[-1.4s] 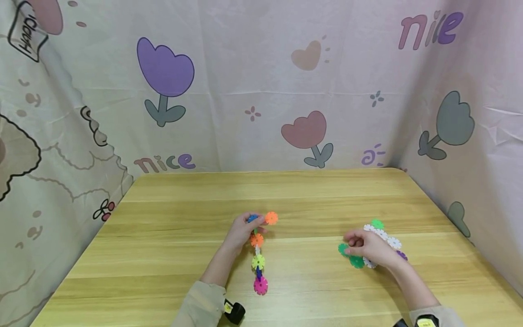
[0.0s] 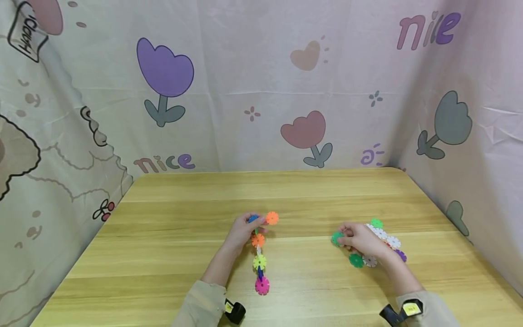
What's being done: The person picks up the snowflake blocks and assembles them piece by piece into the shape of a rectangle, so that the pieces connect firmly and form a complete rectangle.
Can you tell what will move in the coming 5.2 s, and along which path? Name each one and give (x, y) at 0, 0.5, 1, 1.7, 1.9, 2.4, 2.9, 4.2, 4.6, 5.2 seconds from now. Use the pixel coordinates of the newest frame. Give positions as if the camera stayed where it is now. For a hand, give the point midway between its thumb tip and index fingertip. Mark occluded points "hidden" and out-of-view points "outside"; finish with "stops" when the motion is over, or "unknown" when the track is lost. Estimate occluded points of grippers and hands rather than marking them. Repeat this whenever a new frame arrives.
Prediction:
multicolored snowflake block chain: (258, 241) (258, 240) (258, 241) (259, 241) (259, 241) (258, 241) (258, 242) (258, 248) stops
dark green snowflake block: (337, 239) (317, 223) (298, 220) (285, 216) (284, 217) (281, 218) (280, 218) (277, 221) stops
right hand: (333, 240) (312, 224) (293, 220) (281, 215) (280, 215) (279, 219) (277, 220) (274, 223) (272, 226) (288, 221)

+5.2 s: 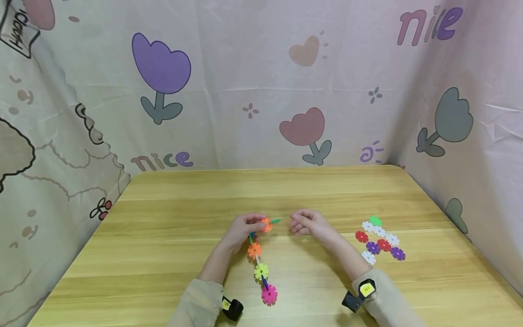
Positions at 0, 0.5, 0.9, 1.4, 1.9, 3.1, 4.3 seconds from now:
light green snowflake block: (376, 222) (376, 222) (376, 222) (376, 222) (375, 221) (378, 219) (312, 213)
right hand: (287, 219) (330, 216) (367, 211) (381, 216) (374, 223) (375, 219) (308, 214)

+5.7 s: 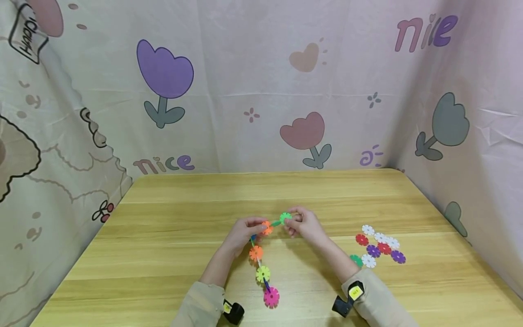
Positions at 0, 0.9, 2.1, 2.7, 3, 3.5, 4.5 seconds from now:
multicolored snowflake block chain: (256, 253) (257, 252) (266, 266) (266, 269) (267, 267) (268, 266) (271, 263)
light green snowflake block: (286, 218) (284, 218) (275, 222) (272, 223) (269, 222) (266, 221) (264, 220)
right hand: (281, 219) (279, 220) (272, 222) (276, 224) (296, 225) (334, 227) (358, 242)

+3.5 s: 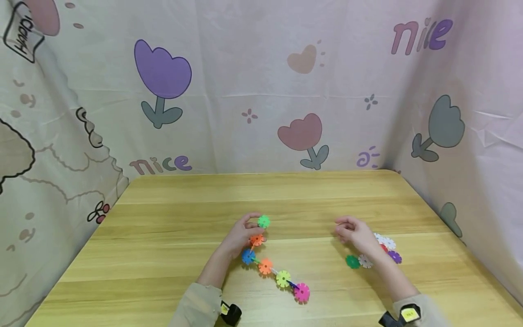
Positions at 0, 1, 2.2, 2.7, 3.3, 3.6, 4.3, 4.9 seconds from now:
multicolored snowflake block chain: (266, 267) (269, 264) (272, 258) stops
red snowflake block: (358, 239) (358, 238) (306, 215) (279, 214) (270, 218) stops
right hand: (332, 227) (355, 242) (302, 215) (275, 213) (267, 217) stops

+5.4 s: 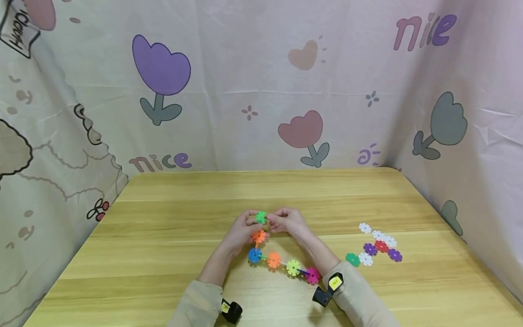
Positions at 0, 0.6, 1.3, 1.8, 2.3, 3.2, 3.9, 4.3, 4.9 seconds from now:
white snowflake block: (364, 228) (364, 228) (364, 228) (364, 228) (364, 228) (362, 228) (361, 228) (345, 221) (297, 214)
right hand: (263, 220) (262, 221) (269, 219) (314, 217) (361, 219) (359, 231) (357, 231) (339, 222) (291, 215)

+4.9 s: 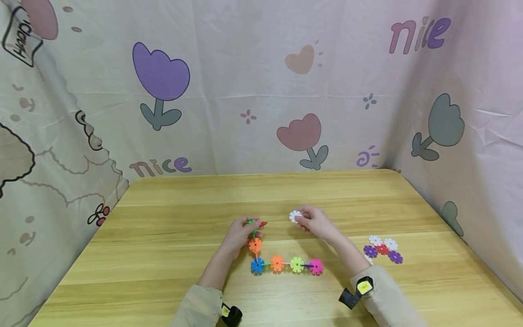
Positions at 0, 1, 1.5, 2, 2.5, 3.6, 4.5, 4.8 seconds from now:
white snowflake block: (296, 216) (271, 222) (270, 223) (268, 223) stops
right hand: (290, 217) (267, 222) (265, 223) (263, 224) (262, 225) (278, 222) (368, 221) (377, 232)

